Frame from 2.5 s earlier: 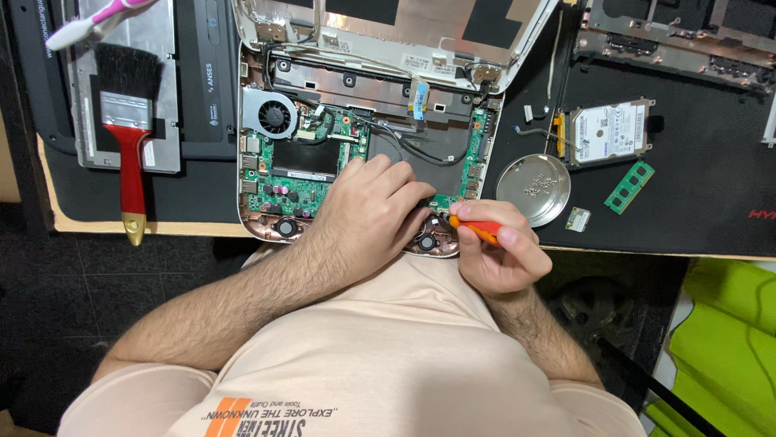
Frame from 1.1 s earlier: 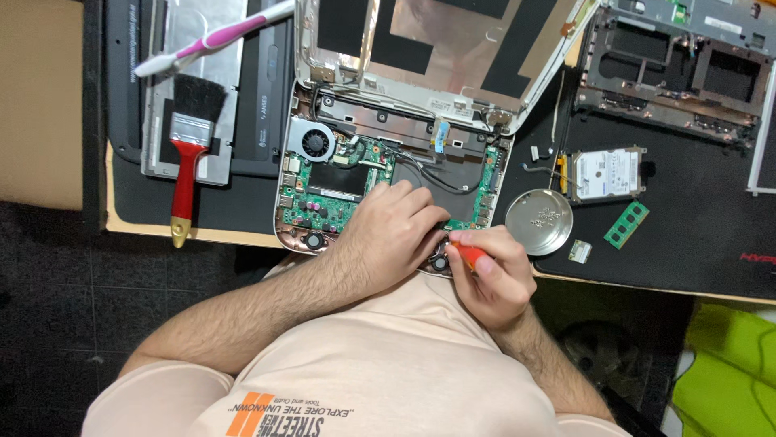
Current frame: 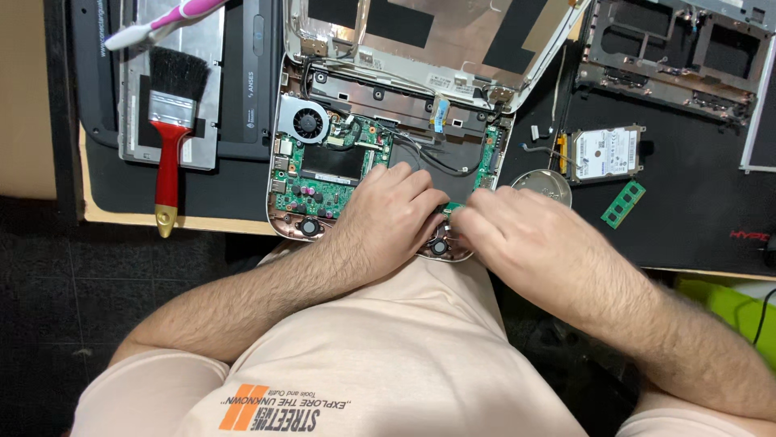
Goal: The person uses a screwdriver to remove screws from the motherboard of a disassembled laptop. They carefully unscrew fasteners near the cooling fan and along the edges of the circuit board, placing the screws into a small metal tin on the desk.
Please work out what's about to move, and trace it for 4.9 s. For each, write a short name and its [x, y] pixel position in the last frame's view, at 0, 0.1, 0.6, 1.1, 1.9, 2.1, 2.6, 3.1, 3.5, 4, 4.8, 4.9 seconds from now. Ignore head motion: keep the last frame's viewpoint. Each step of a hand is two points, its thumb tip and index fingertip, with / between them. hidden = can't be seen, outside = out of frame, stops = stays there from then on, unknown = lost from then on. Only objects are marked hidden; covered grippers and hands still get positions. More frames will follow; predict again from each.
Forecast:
orange-handled screwdriver: hidden hidden hidden [455, 223] [464, 227] [464, 224] [465, 226] [468, 222] [464, 227] [462, 220] [470, 222] [471, 223]
right hand: [471, 230]/[477, 235] [477, 229]/[486, 234] [476, 222]/[477, 238] [488, 232]/[486, 246] [459, 246]/[499, 238] [450, 238]/[502, 243] [492, 231]/[495, 226] [466, 232]/[507, 232] [491, 238]/[491, 232] [452, 228]/[497, 238] [478, 231]/[477, 240] [474, 236]/[472, 238]

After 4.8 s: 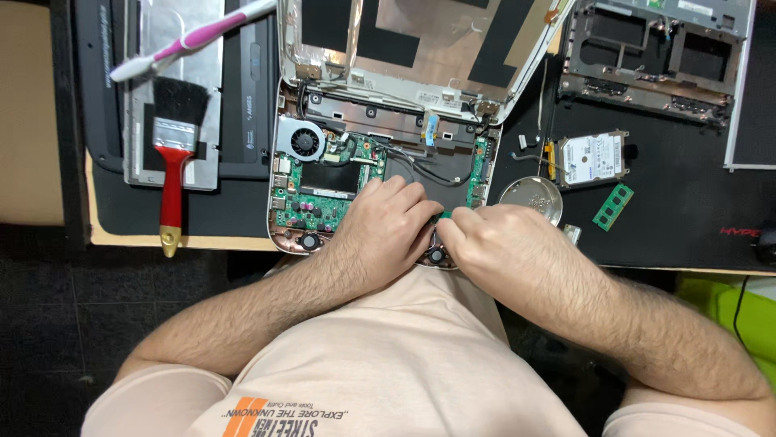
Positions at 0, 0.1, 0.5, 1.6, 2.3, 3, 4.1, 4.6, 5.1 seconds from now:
orange-handled screwdriver: [463, 231] [464, 231] [468, 232] [499, 254] stops
left hand: [434, 224]/[436, 212] [432, 225]/[435, 214] [419, 234]/[421, 220] [433, 222]/[430, 221] [442, 217]/[439, 218] stops
right hand: [472, 239]/[471, 248] [468, 244]/[466, 246] [473, 235]/[482, 238] [485, 245]/[496, 248] [488, 245]/[505, 247] stops

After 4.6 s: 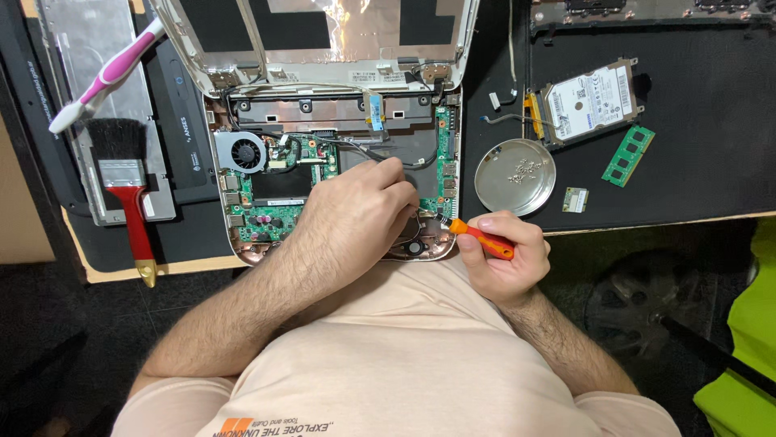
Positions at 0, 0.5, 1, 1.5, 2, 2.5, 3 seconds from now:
left hand: [408, 206]/[402, 206] [407, 211]/[402, 207] [410, 214]/[398, 222] [408, 211]/[406, 216] stops

